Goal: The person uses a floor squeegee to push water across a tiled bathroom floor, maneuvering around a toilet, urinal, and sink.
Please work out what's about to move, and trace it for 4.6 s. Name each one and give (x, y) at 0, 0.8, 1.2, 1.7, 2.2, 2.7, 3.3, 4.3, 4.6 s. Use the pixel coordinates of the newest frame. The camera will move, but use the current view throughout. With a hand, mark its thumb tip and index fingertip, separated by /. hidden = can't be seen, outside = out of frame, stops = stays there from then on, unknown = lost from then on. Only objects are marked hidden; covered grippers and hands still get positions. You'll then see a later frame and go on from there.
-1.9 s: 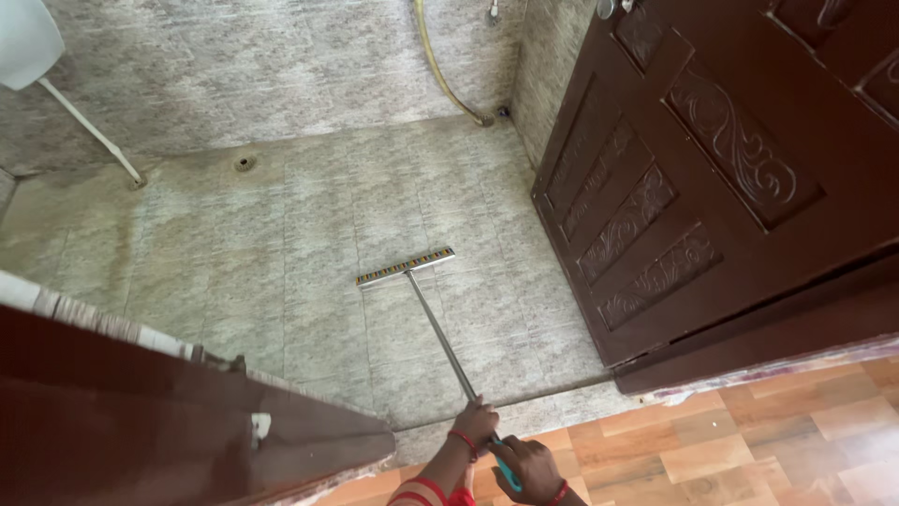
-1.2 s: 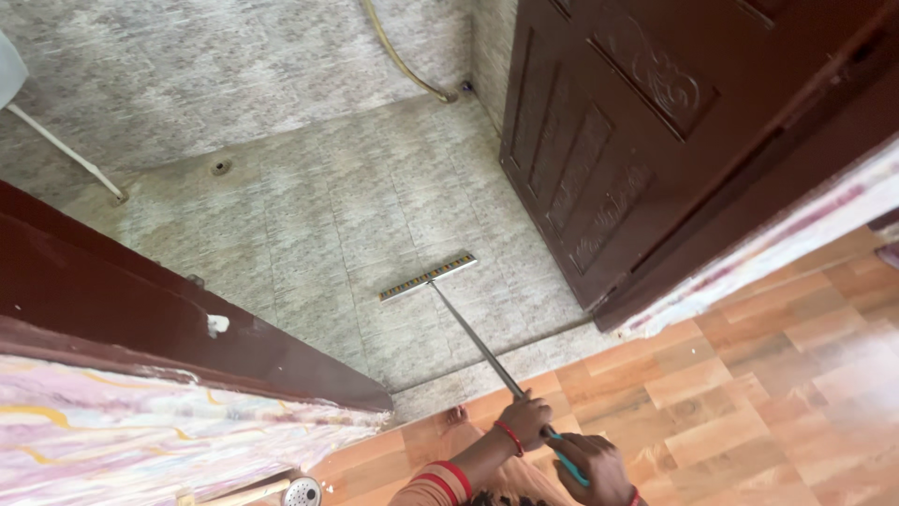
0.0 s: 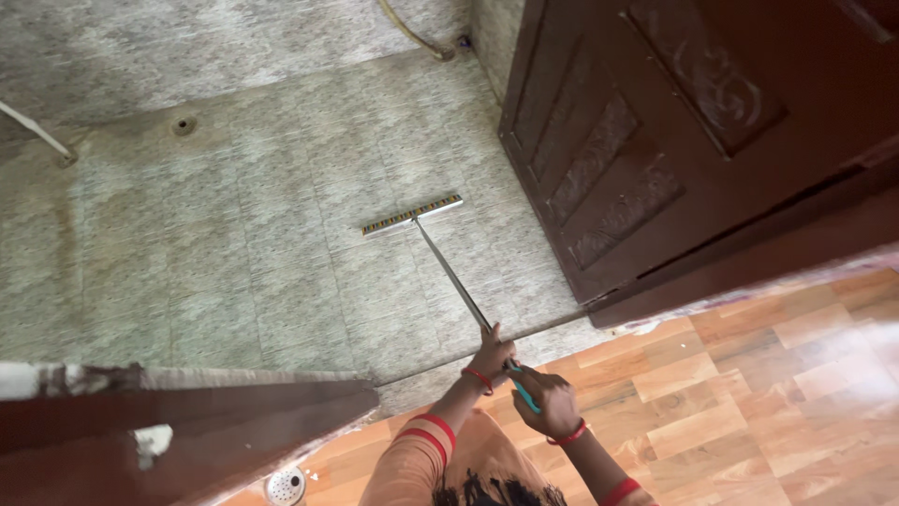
long-handled floor squeegee with teal grip: (455, 281) (540, 328) (507, 245) (503, 294) (487, 317) (407, 243) (450, 325) (370, 266) (421, 309)
left hand: (522, 361)/(514, 351) (603, 445)/(599, 427) (560, 334)/(558, 320) (567, 386)/(559, 375) (565, 406)/(555, 394) (473, 310)/(471, 305) (539, 394)/(530, 384) (446, 336)/(442, 327) (513, 384)/(504, 371)
right hand: (517, 393)/(511, 370) (615, 488)/(613, 460) (564, 358)/(561, 328) (580, 428)/(572, 401) (579, 450)/(566, 426) (474, 345)/(463, 325) (561, 444)/(547, 419) (435, 371)/(433, 341) (509, 430)/(505, 399)

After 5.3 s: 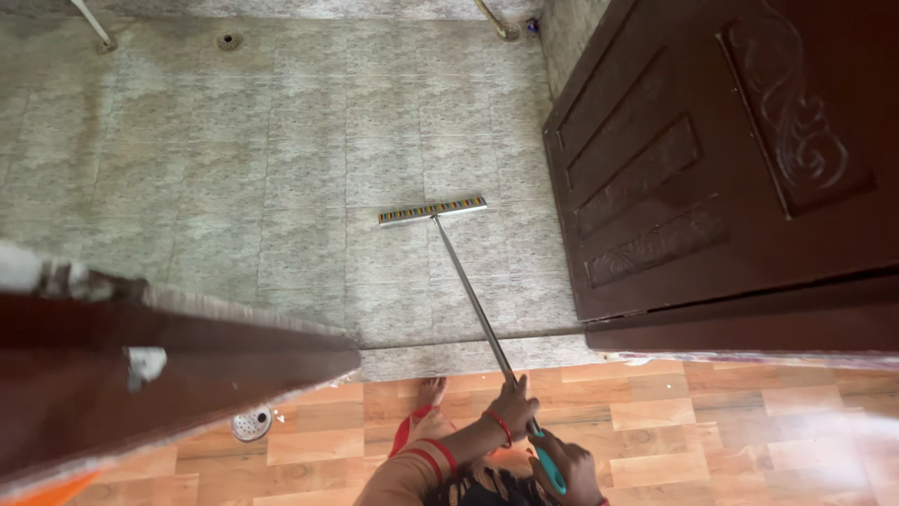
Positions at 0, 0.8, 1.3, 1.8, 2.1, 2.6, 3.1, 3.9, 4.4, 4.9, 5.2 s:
long-handled floor squeegee with teal grip: (478, 306) (479, 325) (518, 381) (496, 286) (502, 269) (566, 357) (555, 311) (515, 341) (464, 289) (411, 258) (412, 277)
left hand: (536, 423)/(533, 404) (531, 434)/(531, 415) outside/(558, 492) (527, 388)/(526, 372) (533, 358)/(531, 350) (619, 473)/(615, 452) (605, 417)/(600, 399) (578, 416)/(570, 405) (538, 358)/(531, 351) (481, 330)/(475, 321) (502, 354)/(495, 336)
right hand: (535, 462)/(536, 437) (525, 474)/(528, 452) outside (522, 425)/(525, 398) (525, 396)/(526, 372) outside/(641, 500) (621, 458)/(620, 430) (607, 477)/(603, 449) (550, 407)/(545, 382) (477, 377)/(476, 345) (498, 383)/(496, 364)

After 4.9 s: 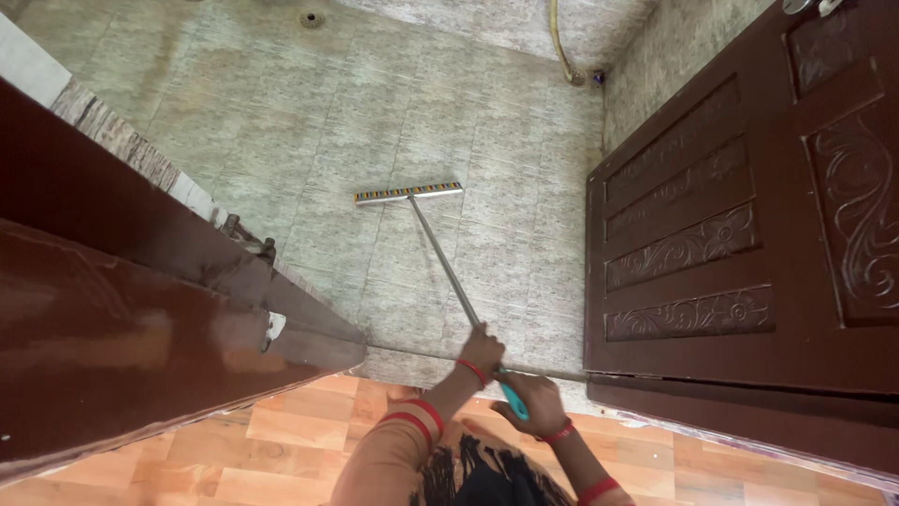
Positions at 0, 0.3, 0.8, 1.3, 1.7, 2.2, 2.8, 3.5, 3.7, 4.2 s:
long-handled floor squeegee with teal grip: (451, 274) (448, 293) (401, 220) (400, 255) (410, 235) (504, 326) (504, 289) (541, 359) (538, 377) (524, 293)
left hand: (497, 362)/(493, 351) (514, 391)/(510, 372) (412, 320)/(412, 297) (418, 318)/(413, 311) (430, 307)/(422, 297) (530, 400)/(525, 388) (515, 385)/(510, 361) (567, 479)/(556, 443) outside/(551, 468) (535, 391)/(526, 362)
right hand: (492, 406)/(498, 374) (513, 418)/(515, 399) (427, 319)/(430, 296) (394, 357)/(397, 338) (415, 345)/(416, 329) (539, 460)/(537, 436) (512, 410)/(513, 389) outside/(570, 495) outside (535, 418)/(536, 397)

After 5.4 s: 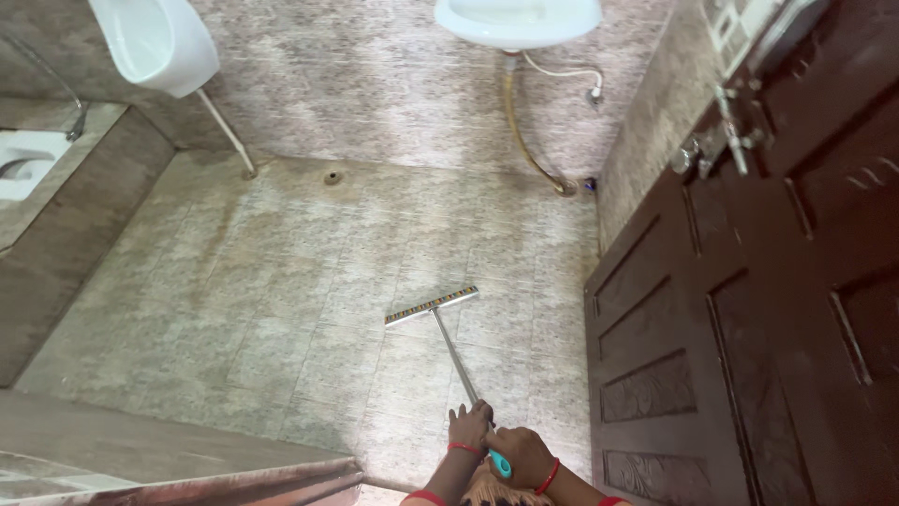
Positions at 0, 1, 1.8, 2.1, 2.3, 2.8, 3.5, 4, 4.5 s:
long-handled floor squeegee with teal grip: (458, 364) (376, 264) (358, 236) (344, 242) (347, 241) (368, 240) (397, 247) (358, 241) (328, 235)
left hand: (492, 423)/(488, 417) (417, 307)/(414, 304) (427, 273)/(415, 262) (416, 276)/(399, 265) (420, 277)/(401, 262) (434, 255)/(421, 248) (447, 243)/(456, 244) (421, 240)/(428, 240) (390, 243)/(395, 247)
right hand: (492, 463)/(490, 451) (414, 323)/(409, 310) (428, 254)/(418, 248) (416, 263)/(405, 255) (422, 260)/(410, 254) (445, 235)/(430, 228) (441, 224)/(430, 227) (430, 242)/(400, 251) (388, 238)/(373, 249)

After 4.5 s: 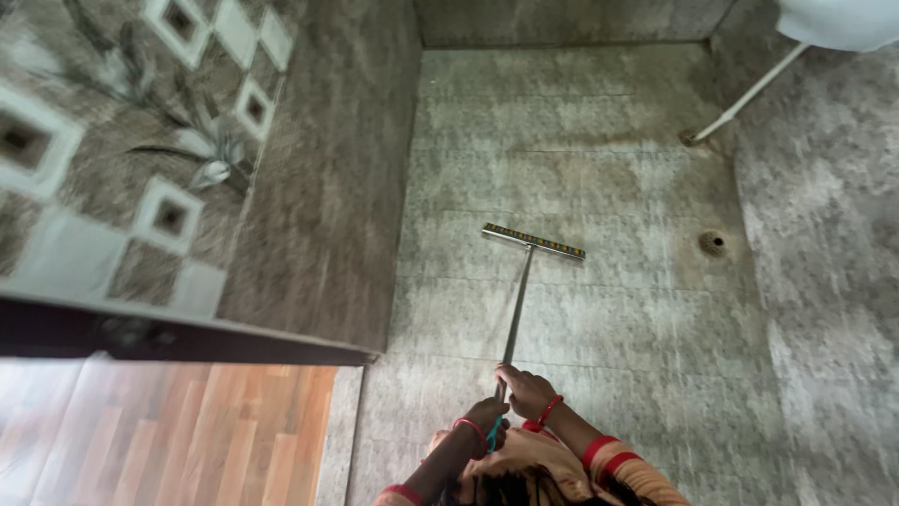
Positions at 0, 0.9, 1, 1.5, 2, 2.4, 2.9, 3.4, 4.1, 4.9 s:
long-handled floor squeegee with teal grip: (515, 315) (477, 348) (470, 354) (507, 345) (493, 359) (476, 387) (483, 377) (497, 289) (463, 373) (528, 341)
left hand: (508, 402)/(506, 406) (445, 477)/(444, 472) (444, 485)/(441, 479) (501, 446)/(497, 447) (501, 432)/(502, 432) (487, 458)/(485, 462) (491, 455)/(489, 453) (500, 385)/(499, 376) (469, 499)/(467, 481) (550, 434)/(546, 423)
right hand: (515, 399)/(498, 379) (459, 430)/(453, 427) (458, 442)/(456, 434) (512, 432)/(493, 404) outside/(589, 489) outside (510, 452)/(503, 441) (502, 369)/(489, 355) (466, 472)/(458, 467) (529, 423)/(530, 419)

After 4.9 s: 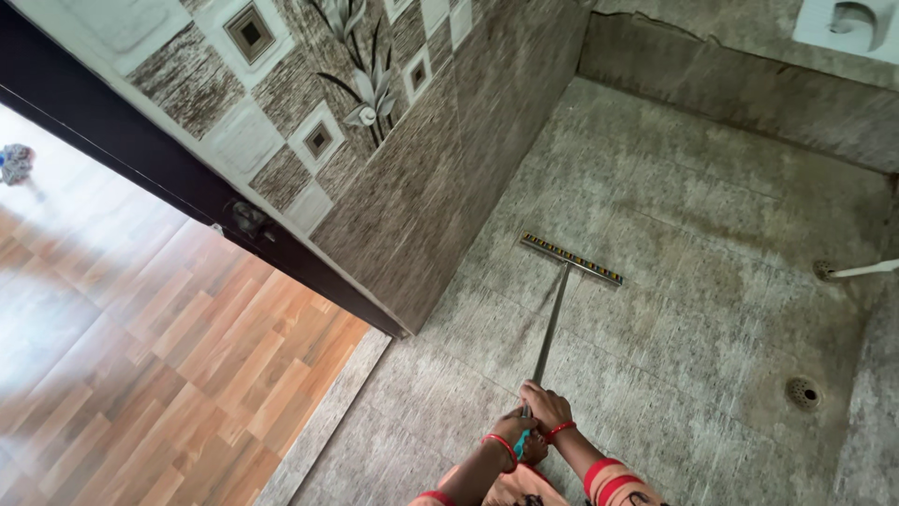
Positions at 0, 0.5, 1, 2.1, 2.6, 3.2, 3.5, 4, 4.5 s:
long-handled floor squeegee with teal grip: (552, 326) (548, 368) (563, 349) (547, 359) (583, 318) (576, 354) (553, 398) (585, 375) (643, 321)
left hand: (539, 416)/(540, 406) (527, 447)/(523, 447) (523, 440)/(526, 436) (477, 436)/(487, 429) (515, 397)/(522, 391) (529, 417)/(533, 419) (507, 457)/(506, 468) (528, 444)/(534, 439) (584, 378)/(591, 373)
right hand: (523, 399)/(526, 397) (518, 441)/(523, 436) (520, 430)/(532, 426) (482, 429)/(498, 426) (522, 387)/(528, 380) (526, 415)/(532, 409) (502, 454)/(507, 449) (530, 436)/(535, 433) (585, 395)/(593, 360)

